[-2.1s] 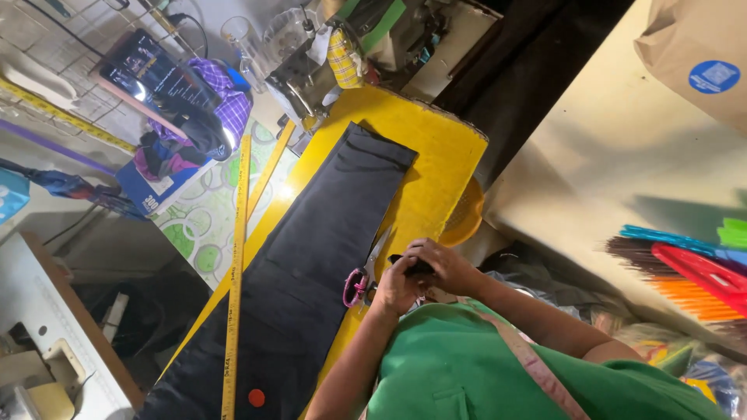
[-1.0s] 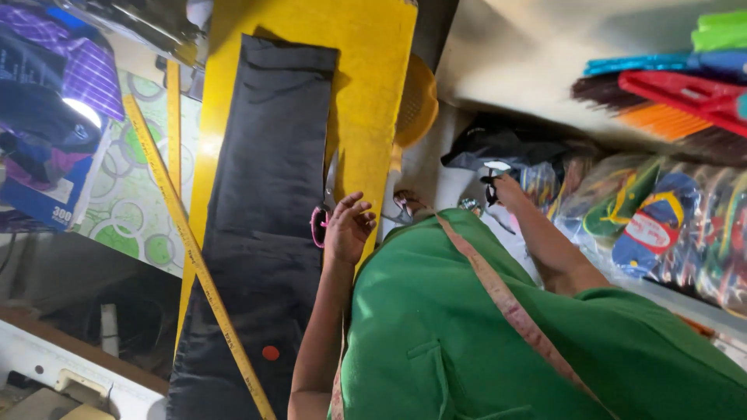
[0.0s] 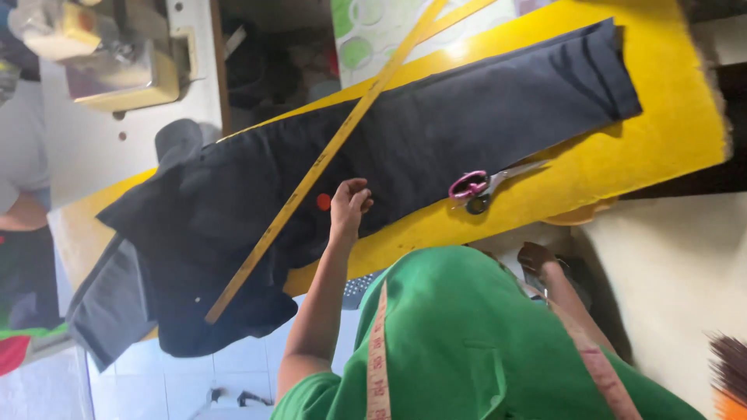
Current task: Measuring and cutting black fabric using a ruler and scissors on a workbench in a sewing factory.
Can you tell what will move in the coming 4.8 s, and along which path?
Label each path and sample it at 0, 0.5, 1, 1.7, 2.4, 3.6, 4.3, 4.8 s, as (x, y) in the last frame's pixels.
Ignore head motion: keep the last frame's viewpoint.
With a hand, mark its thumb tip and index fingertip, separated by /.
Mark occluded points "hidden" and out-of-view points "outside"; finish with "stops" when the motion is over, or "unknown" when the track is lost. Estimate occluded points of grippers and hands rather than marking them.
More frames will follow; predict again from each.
round orange tailor's chalk: (323, 202) (323, 202) (336, 209) (401, 207) (484, 206) (507, 151) stops
pink and black handled scissors: (490, 183) (490, 183) (490, 183) (490, 183) (518, 202) (577, 141) (569, 141) (566, 144)
long yellow yardstick: (327, 157) (327, 157) (327, 157) (327, 157) (327, 157) (327, 157) (335, 169) (374, 183)
left hand: (365, 192)/(363, 183) (339, 213)/(331, 190) (343, 215)/(335, 199) (416, 208)/(413, 203) (490, 221)/(490, 214) (507, 146)/(509, 120) (362, 152)/(355, 134) (397, 160)/(387, 146)
right hand: (529, 243)/(524, 242) (521, 255)/(523, 252) (513, 252)/(518, 253) (524, 205)/(520, 183) (519, 204)/(513, 198) (555, 170)/(587, 141) (551, 163)/(580, 138) (550, 162)/(579, 138)

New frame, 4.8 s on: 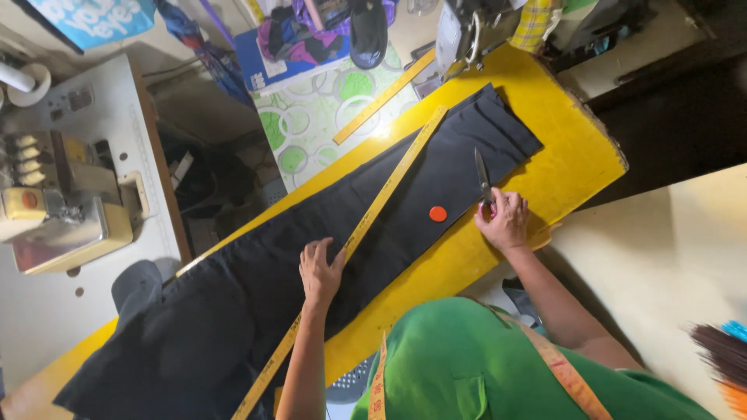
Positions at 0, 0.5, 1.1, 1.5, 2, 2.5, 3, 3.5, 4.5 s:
long yellow yardstick: (331, 274) (367, 226) (367, 226) (367, 226) (326, 278) (321, 287) (385, 256) (495, 228) (745, 333)
short yellow ruler: (385, 97) (389, 100) (395, 89) (400, 64) (399, 73) stops
left hand: (345, 250)/(332, 239) (355, 135)/(350, 123) (363, 120)/(362, 111) (378, 83)/(374, 55) (367, 206)/(358, 198) (307, 329)/(301, 310) (341, 346)/(340, 330) (430, 343)/(434, 335) (506, 361)/(508, 354)
right hand: (478, 213)/(492, 189) (473, 222)/(490, 190) (474, 222)/(490, 187) (475, 219)/(491, 184) (475, 216)/(489, 184) (427, 270)/(428, 245) (441, 309)/(445, 290) (510, 350)/(521, 330) (601, 395)/(615, 384)

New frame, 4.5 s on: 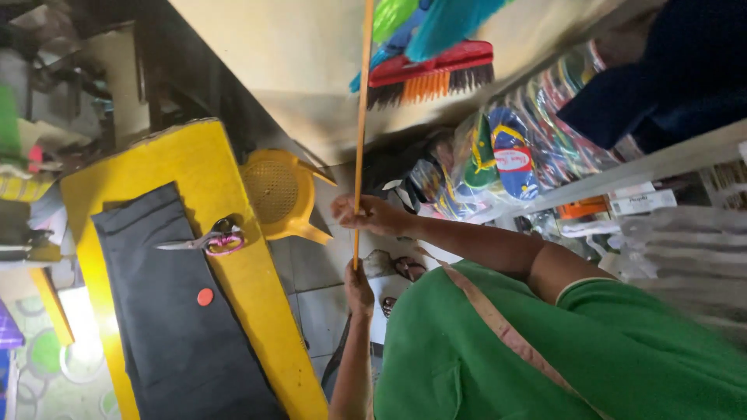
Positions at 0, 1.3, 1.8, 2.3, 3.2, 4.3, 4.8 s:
round orange tailor's chalk: (204, 296) (204, 296) (204, 296) (204, 296) (204, 295) (179, 229) (119, 143)
pink and black handled scissors: (205, 243) (205, 243) (205, 243) (205, 243) (205, 239) (202, 216) (125, 138)
long yellow yardstick: (365, 76) (578, 42) (524, 67) (524, 67) (524, 67) hidden hidden
left hand: (360, 262)/(357, 257) (366, 283)/(362, 280) (360, 291)/(355, 289) (361, 289)/(358, 286) (207, 298)/(182, 302) (160, 244)/(163, 244) (129, 262)/(123, 260)
right hand: (342, 225)/(336, 211) (559, 35)/(580, 15) unknown

